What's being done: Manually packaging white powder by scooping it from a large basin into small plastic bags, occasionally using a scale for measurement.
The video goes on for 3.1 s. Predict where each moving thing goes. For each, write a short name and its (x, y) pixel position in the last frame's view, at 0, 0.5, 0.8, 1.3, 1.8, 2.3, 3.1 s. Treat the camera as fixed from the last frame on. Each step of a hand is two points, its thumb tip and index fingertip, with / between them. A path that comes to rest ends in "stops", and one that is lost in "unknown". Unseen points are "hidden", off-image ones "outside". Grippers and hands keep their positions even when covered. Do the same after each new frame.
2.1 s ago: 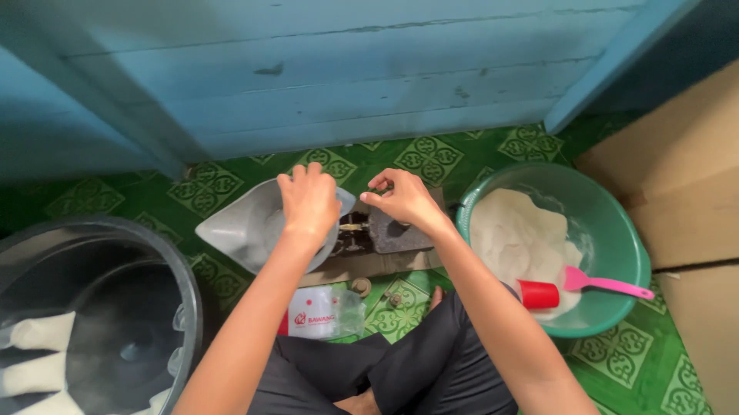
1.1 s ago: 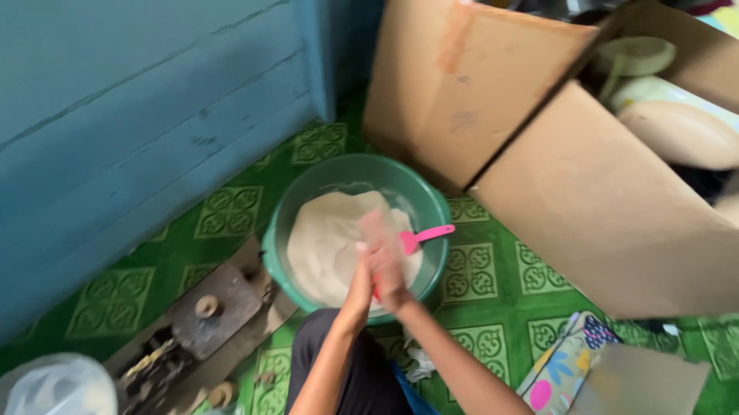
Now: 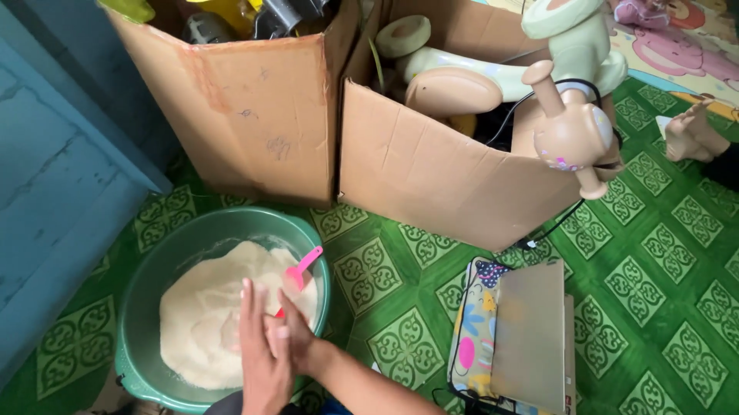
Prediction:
pink plastic spoon: (303, 267) (303, 267) (303, 267) (295, 271) (236, 289) (232, 298) (241, 319)
left hand: (279, 330)/(261, 288) (231, 321)/(245, 323) (229, 384)/(212, 367) (230, 405)/(219, 391) (225, 406)/(219, 392) (224, 408)/(216, 394) (221, 409)/(212, 395)
right hand: (278, 290)/(235, 317) (230, 360)/(219, 317) (257, 284)/(254, 277) (306, 262)/(300, 252) (269, 299)/(260, 282) (259, 309)/(256, 308) (271, 318)/(273, 321)

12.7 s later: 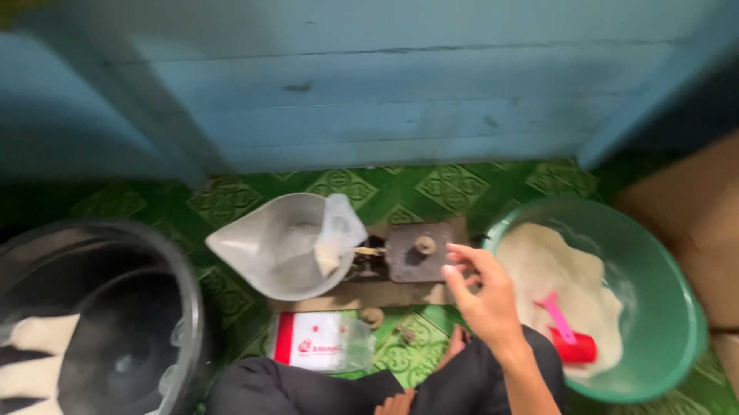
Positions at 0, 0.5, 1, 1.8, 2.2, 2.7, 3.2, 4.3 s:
small clear plastic bag of white powder: (337, 236) (322, 236) (261, 242) (257, 274) (255, 252) (300, 251) (323, 245) (340, 235)
right hand: (449, 270)/(448, 248) (339, 213)/(349, 204) (276, 220)/(273, 220) (243, 232)/(248, 238) (278, 217)/(276, 212) (329, 224)/(331, 220) (347, 232)/(355, 217) (351, 227)/(351, 209)

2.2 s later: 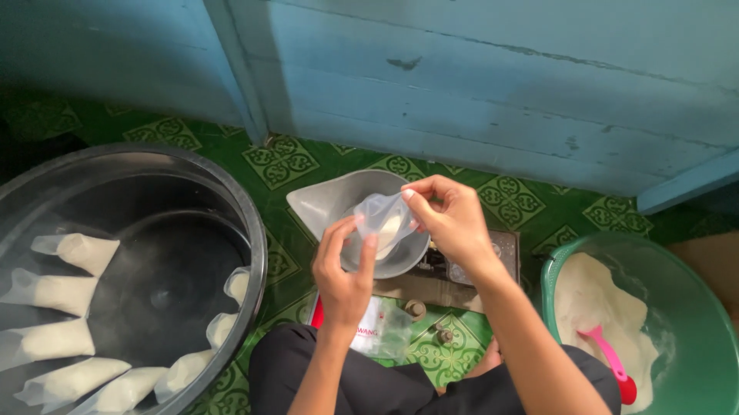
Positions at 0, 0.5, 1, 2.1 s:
small clear plastic bag of white powder: (385, 224) (409, 232) (432, 232) (438, 225)
left hand: (375, 235)/(363, 222) (388, 232)/(389, 232) (431, 247)/(418, 225) (445, 252)/(433, 246)
right hand: (408, 194)/(403, 187) (435, 212)/(433, 208) (450, 224)/(456, 210) (449, 220)/(446, 201)

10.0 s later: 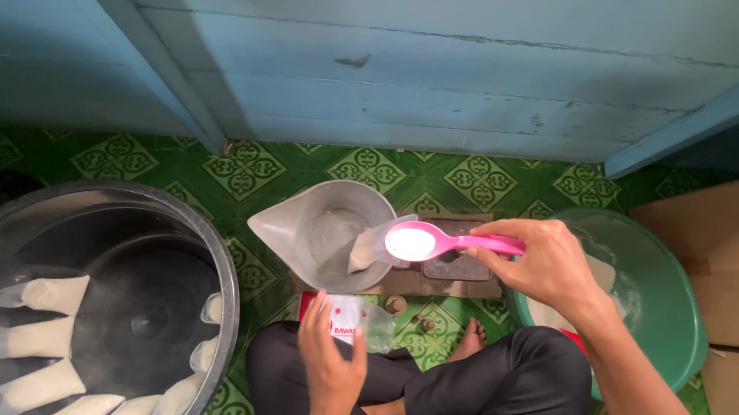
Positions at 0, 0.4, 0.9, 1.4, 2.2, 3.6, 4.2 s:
pink plastic spoon: (446, 242) (428, 236) (421, 239) (413, 242) (395, 243) (395, 250) (420, 243)
left hand: (357, 328)/(331, 301) (296, 377)/(263, 366) (301, 341)/(267, 329) stops
right hand: (475, 251)/(474, 238) (448, 239)/(454, 231) (442, 242)/(448, 235) (434, 243)/(440, 239) (410, 244)/(416, 234) (418, 254)/(408, 248) (443, 252)/(442, 237)

